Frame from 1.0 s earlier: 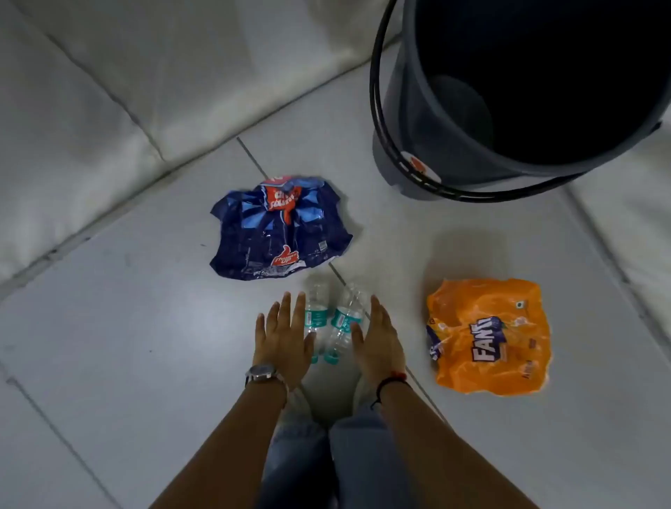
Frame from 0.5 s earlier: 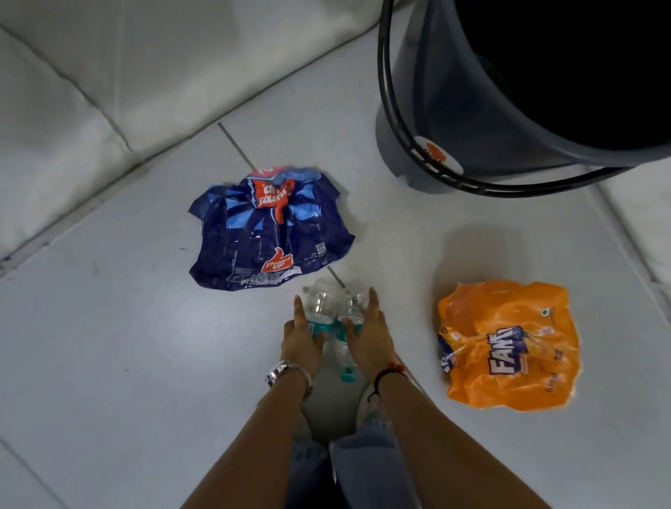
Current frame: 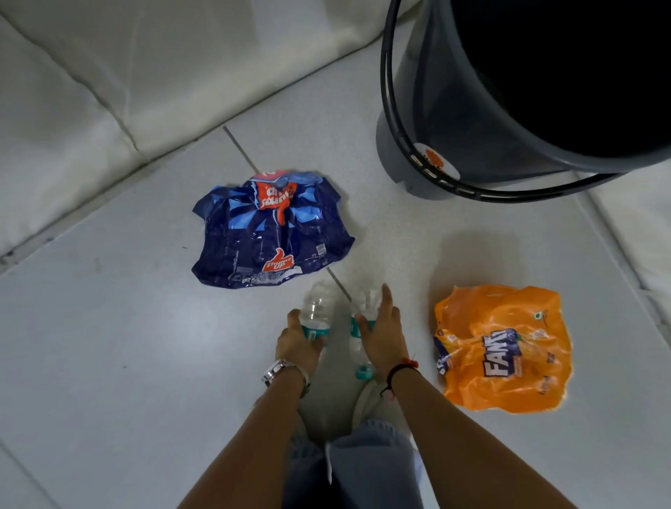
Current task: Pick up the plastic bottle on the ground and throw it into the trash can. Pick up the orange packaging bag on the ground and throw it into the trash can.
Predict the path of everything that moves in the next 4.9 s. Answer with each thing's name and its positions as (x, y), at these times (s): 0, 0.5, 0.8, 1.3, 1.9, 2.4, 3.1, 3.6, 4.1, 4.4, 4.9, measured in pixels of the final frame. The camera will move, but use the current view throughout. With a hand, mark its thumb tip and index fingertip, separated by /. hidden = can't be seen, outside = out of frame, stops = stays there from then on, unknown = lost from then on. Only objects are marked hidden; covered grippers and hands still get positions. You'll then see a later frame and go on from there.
clear plastic bottle with teal label: (316, 325) (353, 275) outside (465, 80) (443, 93) (428, 102) (428, 102) (428, 102) (428, 102) hidden hidden
clear plastic bottle with teal label: (364, 330) (498, 334) outside (560, 81) (512, 92) (482, 99) stops
orange Fanta packaging bag: (503, 348) (503, 348) (503, 348) (503, 348) (503, 348) (503, 348) (507, 346) (498, 326) (321, 302) (251, 199) (272, 231)
blue Thums Up packaging bag: (274, 231) (274, 231) (274, 231) (274, 231) (274, 231) (274, 231) (274, 231) (274, 231) (274, 231) (273, 252) (272, 290)
left hand: (322, 336)/(302, 312) (419, 284)/(337, 201) unknown
right hand: (359, 313)/(386, 281) (526, 310)/(610, 231) unknown

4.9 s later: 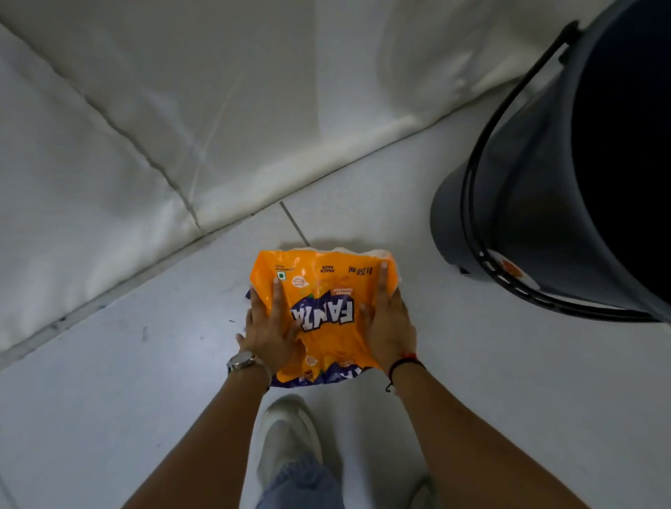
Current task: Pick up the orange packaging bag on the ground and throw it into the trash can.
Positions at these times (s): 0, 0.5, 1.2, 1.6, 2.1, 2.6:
orange Fanta packaging bag: (324, 313) (317, 327) outside outside (558, 195) (600, 176)
blue Thums Up packaging bag: (320, 375) (312, 412) outside outside (538, 265) hidden
left hand: (302, 316)/(272, 274) (275, 326)/(248, 271) unknown
right hand: (361, 300)/(387, 262) (373, 319)/(395, 269) unknown

